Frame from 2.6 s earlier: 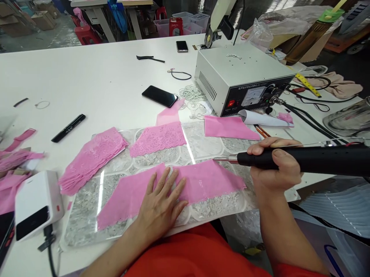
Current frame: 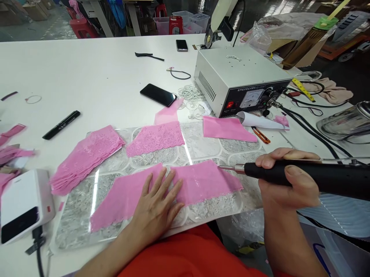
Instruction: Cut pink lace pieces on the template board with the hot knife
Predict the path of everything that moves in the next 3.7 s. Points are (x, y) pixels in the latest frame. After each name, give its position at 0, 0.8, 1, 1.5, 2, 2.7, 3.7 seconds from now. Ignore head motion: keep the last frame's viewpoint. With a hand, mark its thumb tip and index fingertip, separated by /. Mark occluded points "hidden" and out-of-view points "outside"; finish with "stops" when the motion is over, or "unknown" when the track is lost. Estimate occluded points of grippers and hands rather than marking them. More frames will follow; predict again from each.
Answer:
black hot knife: (309, 175) (276, 166) (273, 164) (263, 164) (250, 163) (233, 171) (238, 182)
left hand: (178, 198)/(181, 181) (176, 202)/(180, 184) (177, 203)/(180, 185) (180, 205)/(182, 186) (183, 207)/(182, 186) (180, 223)/(184, 203) (180, 228)/(185, 211)
right hand: (286, 171)/(287, 161) (259, 165)/(261, 156) (253, 164)/(256, 155) (245, 164)/(246, 155) (228, 162)/(231, 156) (209, 172)/(212, 164) (215, 186)/(215, 174)

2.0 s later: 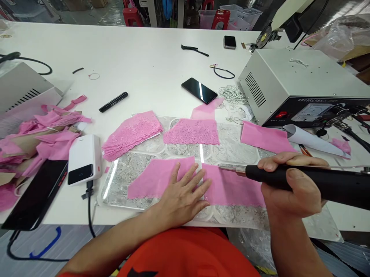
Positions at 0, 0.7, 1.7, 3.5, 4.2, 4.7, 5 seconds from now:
black hot knife: (309, 181) (285, 183) (291, 196) (307, 203) stops
pink lace piece with lining: (232, 187) (232, 187) (232, 187) (192, 186) (172, 184) (167, 184) (161, 189)
left hand: (208, 202)/(210, 183) (204, 215)/(210, 199) (204, 220)/(211, 206) (173, 168)/(176, 165) (138, 194)/(141, 201) (135, 197)/(139, 200) (137, 205)/(138, 196)
right hand: (286, 172)/(292, 167) (263, 176)/(269, 169) (273, 192)/(271, 180) (248, 204)/(241, 195) (200, 161)/(200, 163) (195, 156)/(195, 157) (194, 194)/(192, 184)

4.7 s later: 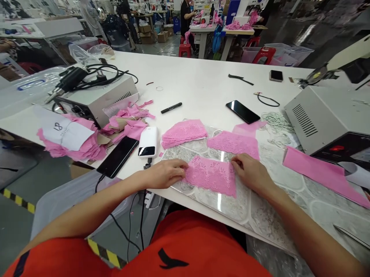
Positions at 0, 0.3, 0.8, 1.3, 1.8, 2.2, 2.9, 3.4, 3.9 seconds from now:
pink lace piece with lining: (211, 175) (209, 175) (207, 163) (184, 128) stops
sheer pink lace piece: (235, 144) (235, 144) (235, 144) (235, 144) (232, 141) (230, 141) (218, 171) (221, 173) (221, 173)
left hand: (182, 177)/(183, 182) (181, 184)/(183, 178) (177, 155)/(178, 159) (166, 132)/(165, 136) (209, 145)/(207, 149) (213, 134)/(212, 140) (189, 165)/(187, 169) (204, 149)/(209, 150) (202, 148)/(208, 150)
right hand: (234, 162)/(233, 164) (232, 192)/(230, 184) (227, 155)/(231, 162) (204, 127)/(202, 129) (236, 152)/(233, 148) (232, 150)/(233, 145) (238, 189)/(228, 187) (214, 146)/(213, 149) (216, 146)/(215, 149)

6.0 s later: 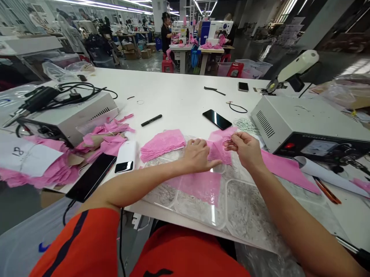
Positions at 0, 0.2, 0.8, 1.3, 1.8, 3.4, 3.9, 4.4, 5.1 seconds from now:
sheer pink lace piece: (221, 146) (228, 142) (257, 203) (256, 204) (252, 204) (252, 204) hidden hidden hidden
plain pink fabric piece: (286, 169) (286, 169) (286, 169) (286, 169) (284, 165) (269, 177) (261, 202) (265, 204) (280, 208)
left hand: (220, 162)/(207, 156) (235, 158)/(223, 154) (233, 212)/(229, 209) (230, 203)/(231, 201) (256, 162)/(255, 160) unknown
right hand: (229, 133)/(232, 139) (244, 133)/(247, 138) (294, 224)/(292, 230) (303, 224)/(298, 214) (319, 205)/(310, 200) (295, 195)/(287, 193) (292, 229)/(282, 224) (315, 237)/(304, 233) (297, 207)/(287, 205)

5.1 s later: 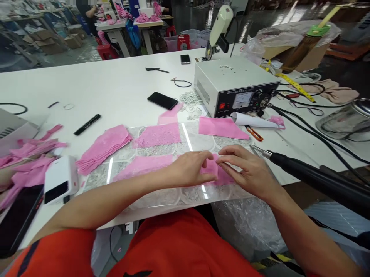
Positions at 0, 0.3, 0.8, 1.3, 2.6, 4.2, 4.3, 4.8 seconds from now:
black hot knife: (318, 177) (318, 177) (318, 177) (318, 177) (318, 177) (318, 177) (318, 177) (343, 175)
plain pink fabric piece: (213, 168) (188, 168) (155, 171) (157, 174) (154, 173) (141, 168) stops
left hand: (211, 177)/(209, 165) (185, 154)/(184, 155) (132, 168)/(135, 159) (131, 180)/(138, 168) (125, 181)/(134, 167) (162, 184)/(171, 176) (171, 187)/(182, 179) (201, 183)/(216, 176)
right hand: (220, 162)/(215, 163) (191, 164)/(194, 159) (175, 167)/(176, 171) (168, 161)/(171, 157) (171, 179)/(171, 182) (234, 181)/(231, 181) (249, 182)/(248, 182) (294, 167)/(323, 159)

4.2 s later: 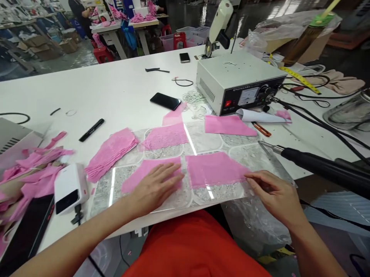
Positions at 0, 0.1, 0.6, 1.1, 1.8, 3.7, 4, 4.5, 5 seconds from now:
black hot knife: (325, 168) (325, 168) (355, 173) (353, 161) (361, 195) (263, 192) (250, 190) (238, 193) (233, 195)
left hand: (174, 187)/(182, 178) (184, 189)/(193, 180) (213, 183)/(228, 175) (206, 187)/(219, 182) (207, 188)/(218, 181) (193, 185)/(198, 175) (195, 185)/(200, 174) (196, 186)/(200, 174) (180, 178)/(187, 175)
right hand: (248, 179)/(244, 179) (263, 180)/(261, 179) (311, 162)/(340, 152) (330, 154)/(346, 143) outside/(361, 186) (285, 188)/(274, 180) (263, 190)/(255, 180) (242, 192)/(238, 181) (244, 193)/(240, 184)

